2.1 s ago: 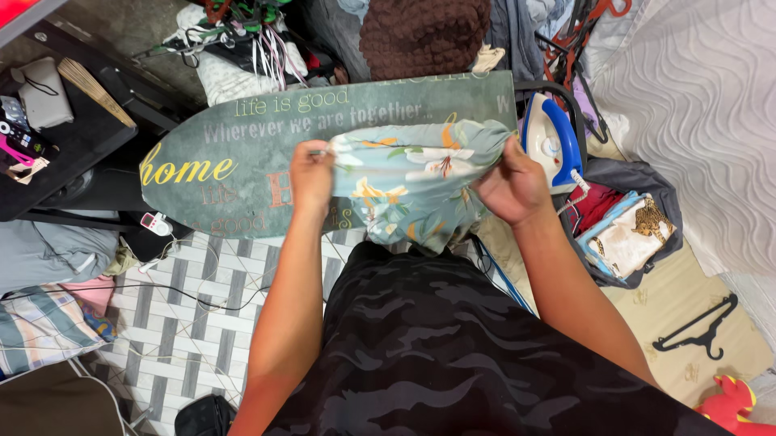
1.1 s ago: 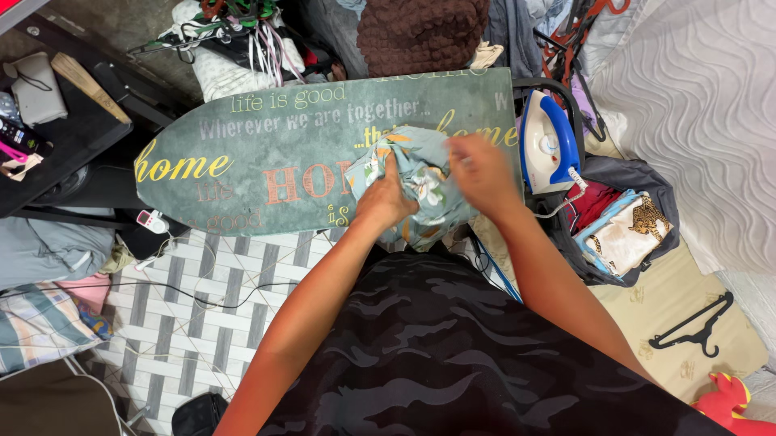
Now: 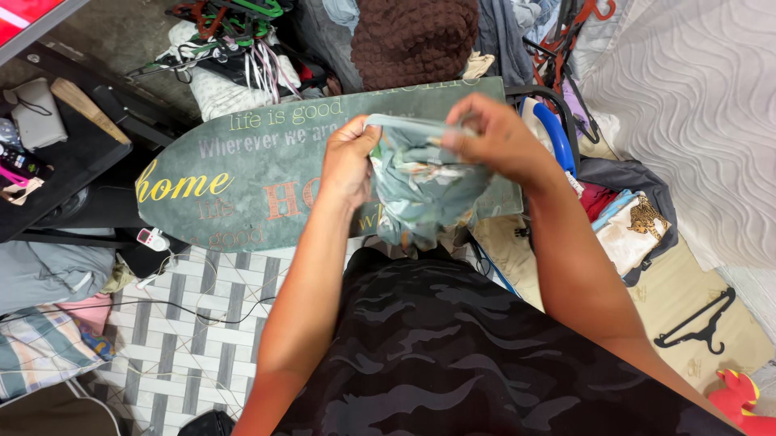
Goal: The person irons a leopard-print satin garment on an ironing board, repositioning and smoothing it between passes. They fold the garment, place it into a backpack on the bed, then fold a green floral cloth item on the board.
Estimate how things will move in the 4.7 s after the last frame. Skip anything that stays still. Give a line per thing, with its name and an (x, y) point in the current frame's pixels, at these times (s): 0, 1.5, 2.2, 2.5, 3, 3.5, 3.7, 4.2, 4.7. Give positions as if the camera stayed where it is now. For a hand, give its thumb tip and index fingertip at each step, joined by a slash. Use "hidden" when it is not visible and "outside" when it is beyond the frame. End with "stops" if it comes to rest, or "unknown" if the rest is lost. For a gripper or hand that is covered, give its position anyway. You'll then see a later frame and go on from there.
green floral cloth garment: (424, 178) (442, 186) (423, 187) (416, 191) (441, 182) (418, 174) (429, 160) (462, 159) (425, 197)
left hand: (384, 124)/(395, 122) (401, 153)/(406, 154) (380, 132)/(396, 133) (393, 123)/(408, 130) (404, 171)/(398, 150) (402, 117)/(415, 106) (412, 140)/(427, 117) (413, 214)/(420, 196) (386, 161)/(383, 137)
right hand: (448, 134)/(453, 129) (474, 135)/(454, 138) (473, 144)/(472, 144) (438, 178)/(440, 163) (492, 114)/(464, 126) (442, 214)/(431, 179) (428, 186)/(428, 157) (519, 155)/(517, 139) (493, 195)/(498, 185)

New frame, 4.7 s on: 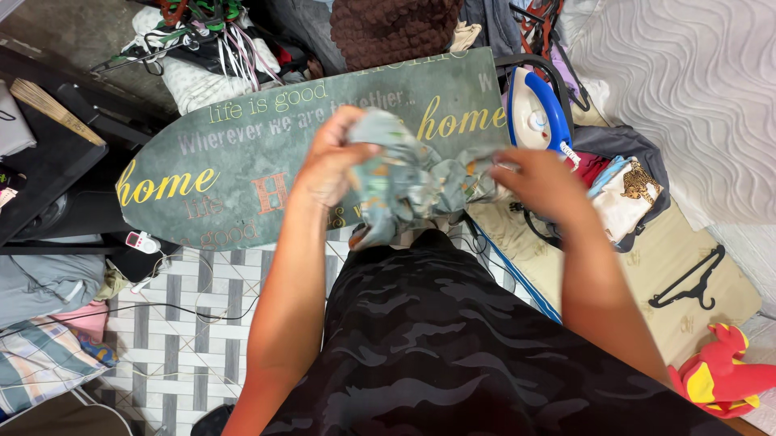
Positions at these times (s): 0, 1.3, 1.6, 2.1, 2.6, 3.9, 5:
green floral cloth garment: (418, 184) (406, 216) (409, 227) (419, 205) (418, 201) (411, 216) (419, 209)
left hand: (375, 149)/(370, 124) (419, 180)/(414, 196) (383, 216)/(379, 218) (382, 238)/(373, 198) (384, 239)/(350, 204) (400, 236)/(375, 200) (349, 257)/(364, 245)
right hand: (487, 176)/(492, 165) (425, 209)/(412, 188) (469, 235)/(467, 218) (459, 190)/(478, 184) (482, 210)/(469, 157) (450, 242)/(457, 223) (495, 176)/(497, 164)

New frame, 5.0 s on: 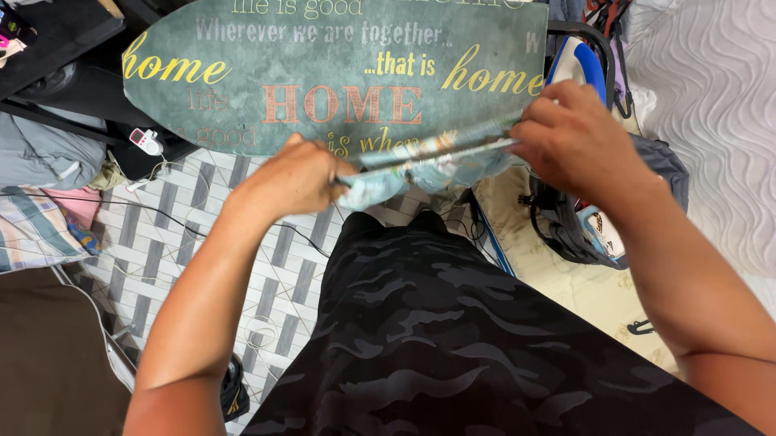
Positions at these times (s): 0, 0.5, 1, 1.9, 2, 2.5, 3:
green floral cloth garment: (424, 166) (418, 155) (419, 160) (416, 158) (418, 159) (415, 162) (440, 172)
left hand: (340, 198)/(358, 190) (321, 170)/(319, 162) (320, 155)/(328, 147) (318, 164)/(308, 154) (318, 174)/(311, 162) (316, 160)/(305, 144) (454, 152)/(442, 126)
right hand: (513, 150)/(519, 137) (511, 173)/(516, 159) (504, 155)/(504, 142) (513, 139)/(505, 121) (525, 137)/(521, 118) (523, 137)/(519, 121) (457, 139)/(450, 112)

